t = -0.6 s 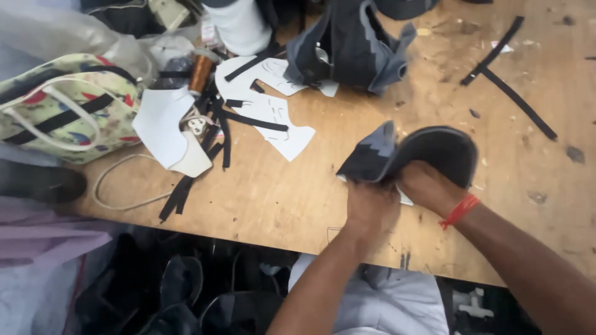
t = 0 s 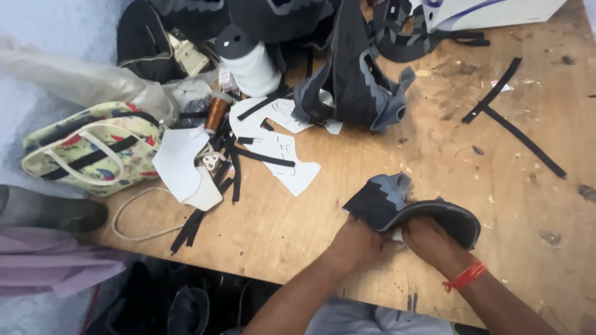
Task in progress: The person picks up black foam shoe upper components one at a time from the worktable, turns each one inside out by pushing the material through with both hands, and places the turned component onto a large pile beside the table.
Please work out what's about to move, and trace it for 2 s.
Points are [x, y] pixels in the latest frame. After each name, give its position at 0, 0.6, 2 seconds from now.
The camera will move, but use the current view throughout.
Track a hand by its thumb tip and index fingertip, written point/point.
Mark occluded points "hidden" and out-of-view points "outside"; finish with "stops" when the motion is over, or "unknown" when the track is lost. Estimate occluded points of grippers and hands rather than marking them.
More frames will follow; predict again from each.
black and gray foam shoe upper: [410, 210] [385, 179] [362, 191]
left hand: [397, 243]/[400, 214] [368, 186]/[371, 180] [353, 215]/[359, 204]
right hand: [402, 224]/[398, 214] [403, 233]/[391, 210] [388, 226]/[385, 202]

